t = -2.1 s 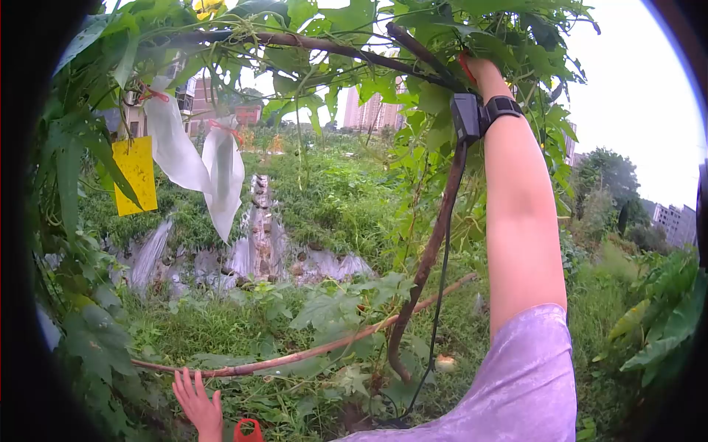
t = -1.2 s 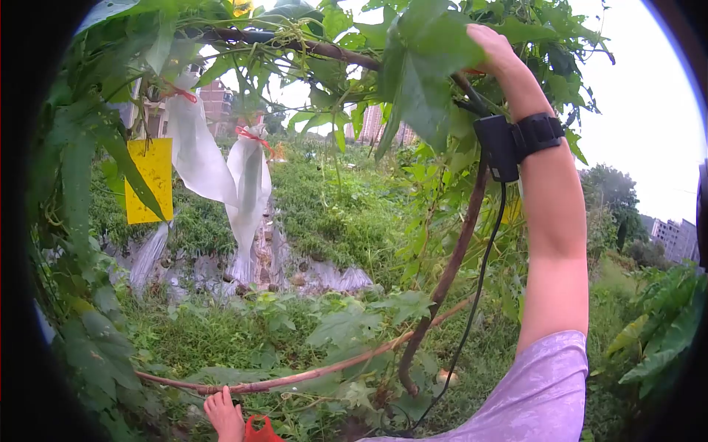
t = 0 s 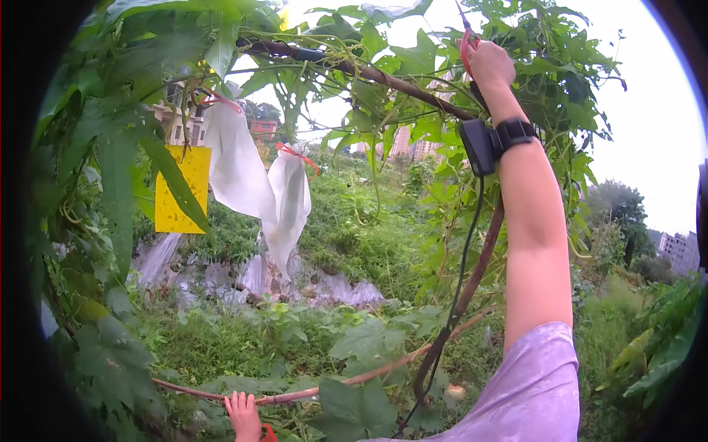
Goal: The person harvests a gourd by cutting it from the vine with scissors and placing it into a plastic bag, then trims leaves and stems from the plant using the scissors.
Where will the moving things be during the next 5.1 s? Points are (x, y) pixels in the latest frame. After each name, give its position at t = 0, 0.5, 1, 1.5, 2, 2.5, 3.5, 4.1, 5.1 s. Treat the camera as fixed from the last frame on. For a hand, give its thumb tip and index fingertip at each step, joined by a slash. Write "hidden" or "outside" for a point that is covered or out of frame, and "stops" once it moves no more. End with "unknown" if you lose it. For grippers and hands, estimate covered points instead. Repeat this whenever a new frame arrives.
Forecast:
orange-handled scissors: (468, 42) (415, 105) (265, 419) (150, 261) (119, 191) (123, 378) (85, 336) hidden hidden
red plastic bag: (268, 434) outside outside outside hidden outside hidden hidden hidden
large green leaf with holes: hidden (320, 106) (316, 438) outside outside hidden hidden hidden hidden
drooping green leaf: (155, 166) (155, 166) (155, 166) (155, 166) (155, 166) (167, 399) hidden hidden hidden
left hand: (251, 407)/(249, 396) (254, 406)/(249, 396) outside/(265, 425) outside unknown
right hand: (460, 45)/(475, 54) (381, 124)/(380, 119) (272, 437)/(270, 435) (133, 272)/(154, 275) (101, 188)/(119, 202) (121, 390)/(141, 393) (90, 335)/(83, 314) (47, 268)/(51, 261) unknown

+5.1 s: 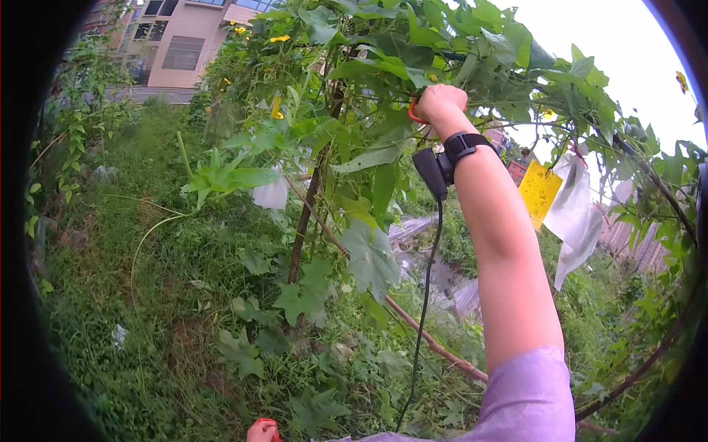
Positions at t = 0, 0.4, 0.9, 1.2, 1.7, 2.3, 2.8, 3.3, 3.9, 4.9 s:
orange-handled scissors: (415, 108) (361, 170) (421, 244) (473, 161) (493, 123) (518, 179) (511, 169) (513, 174) (509, 186) (467, 103)
red plastic bag: (270, 430) (273, 421) (269, 418) (263, 409) (311, 374) (297, 379) (303, 270) (333, 233) (417, 230) (338, 224)
left hand: (273, 427)/(274, 423) (268, 419)/(268, 415) (277, 388)/(276, 382) (283, 356)/(285, 349) (339, 307)/(343, 295) (349, 288)/(351, 277) (400, 171)/(397, 142) (429, 78)/(430, 73) (478, 79)/(462, 71) (385, 83)/(382, 79)
right hand: (428, 108)/(431, 103) (369, 175)/(383, 166) (427, 254)/(434, 241) (469, 176)/(480, 169) (501, 128)/(507, 123) (522, 189)/(526, 180) (518, 178)/(519, 167) (514, 182)/(519, 173) (514, 199)/(515, 186) (456, 99)/(463, 119)

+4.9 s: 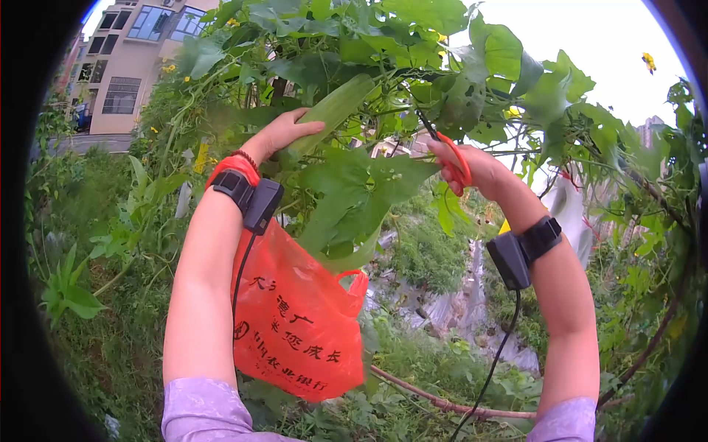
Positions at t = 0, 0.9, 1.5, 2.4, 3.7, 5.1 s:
orange-handled scissors: (441, 141) (409, 110) (493, 208) (526, 436) (535, 408) (525, 431)
red plastic bag: (297, 320) (276, 318) (293, 422) hidden outside outside
green ridged gourd: (331, 114) (333, 133) (215, 236) outside outside hidden
left hand: (323, 124)/(318, 117) (323, 136)/(327, 138) (244, 268)/(234, 239) outside (542, 401)/(542, 386) (535, 435)/(536, 417)
right hand: (427, 139)/(435, 162) (390, 99)/(401, 121) (474, 217)/(470, 222) outside outside outside

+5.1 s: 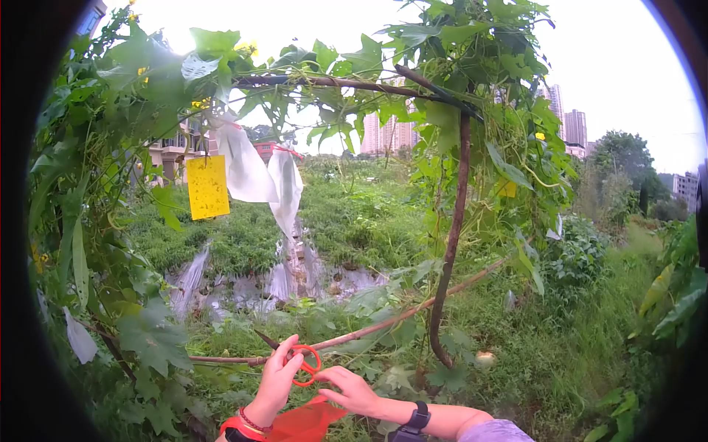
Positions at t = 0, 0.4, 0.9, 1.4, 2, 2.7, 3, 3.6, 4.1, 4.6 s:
orange-handled scissors: (292, 356) (286, 341) (353, 292) (473, 83) (475, 58) (297, 286) (255, 285) (155, 254) (102, 249) (62, 230)
red plastic bag: (299, 423) (235, 415) (310, 405) (297, 380) (302, 407) (308, 433) outside hidden outside hidden
lobed green leaf: hidden hidden hidden hidden hidden (320, 402) (280, 441) hidden hidden hidden
left hand: (303, 357)/(300, 339) (289, 349)/(288, 325) (319, 351)/(321, 321) (277, 345)/(276, 334) (272, 375)/(269, 366) (314, 394)/(317, 388) (242, 427)/(238, 421) outside unknown
right hand: (321, 392)/(318, 379) (305, 373)/(302, 355) (364, 300)/(365, 287) (474, 84)/(490, 77) (474, 65)/(478, 64) (312, 292)/(310, 286) (262, 298)/(258, 283) (151, 263)/(161, 269) (95, 256)/(110, 261) (62, 213)/(62, 243)

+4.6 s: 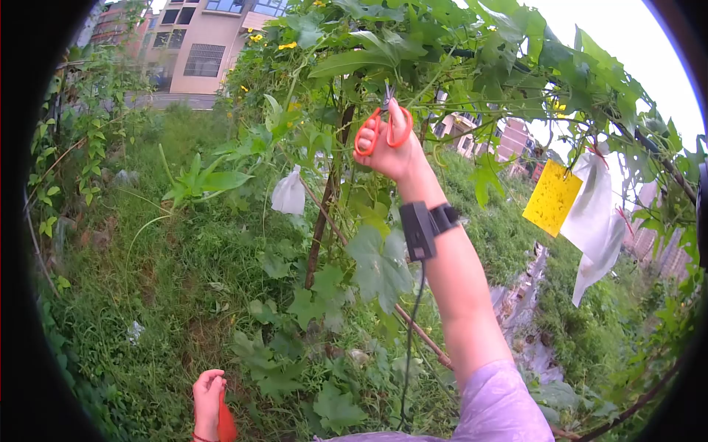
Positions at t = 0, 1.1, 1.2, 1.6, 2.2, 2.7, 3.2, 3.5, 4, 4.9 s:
orange-handled scissors: (385, 116) (315, 282) (317, 301) (358, 364) (394, 375) (373, 329) (368, 307) (405, 274) (358, 277) (369, 233)
red plastic bag: (226, 422) (221, 424) (223, 422) (270, 422) (321, 420) (319, 336) (279, 345) (260, 348) (282, 338) (197, 424)
broad gray-green leaf with a pale spot: (379, 264) (379, 264) (379, 264) (379, 264) (379, 264) (366, 256) (342, 254) (336, 270) (315, 291) hidden
pointed green leaf: (363, 55) (277, 267) (280, 307) hidden hidden hidden hidden hidden hidden hidden
left hand: (217, 379)/(220, 374) (218, 380)/(220, 375) (234, 384)/(236, 379) (307, 407)/(312, 404) (352, 343)/(343, 333) (337, 264)/(340, 267) (294, 250)/(296, 252) (291, 271)/(292, 274) (275, 285)/(276, 288) (166, 391)/(166, 389)
right hand: (394, 102)/(377, 127) (306, 301)/(319, 305) (308, 316)/(318, 322) (347, 372)/(355, 377) (386, 382)/(384, 382) (365, 337)/(379, 331) (366, 315)/(377, 308) (404, 280)/(416, 271) (360, 284)/(365, 283) (377, 231)/(383, 228)

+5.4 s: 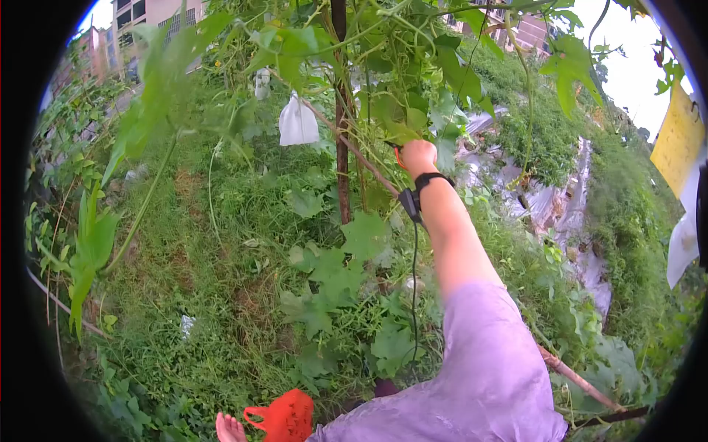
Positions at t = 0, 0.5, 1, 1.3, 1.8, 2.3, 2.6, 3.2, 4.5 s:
orange-handled scissors: (398, 151) (424, 179) (403, 160) (433, 154) (429, 95) (480, 159) (434, 152) (423, 120) (600, 256)
red plastic bag: (287, 417) (288, 400) (284, 403) (299, 400) (300, 388) (291, 400) (296, 399) (296, 371) (378, 390)
yellow-green leaf: (403, 122) (403, 122) (403, 122) (443, 142) hidden hidden hidden hidden hidden
left hand: (220, 418)/(224, 412) (233, 374)/(234, 369) (227, 390)/(227, 385) (239, 386)/(239, 380) (243, 376)/(244, 372) (238, 379)/(239, 374) (238, 373)/(238, 369) (237, 375)/(239, 374) (445, 431)/(472, 416)
right hand: (408, 157)/(414, 156) (415, 177)/(428, 193) (391, 152)/(400, 165) (424, 148)/(431, 167) (423, 84)/(425, 101) (477, 142)/(474, 153) (426, 142)/(429, 156) (418, 112)/(421, 129) (609, 245)/(597, 247)

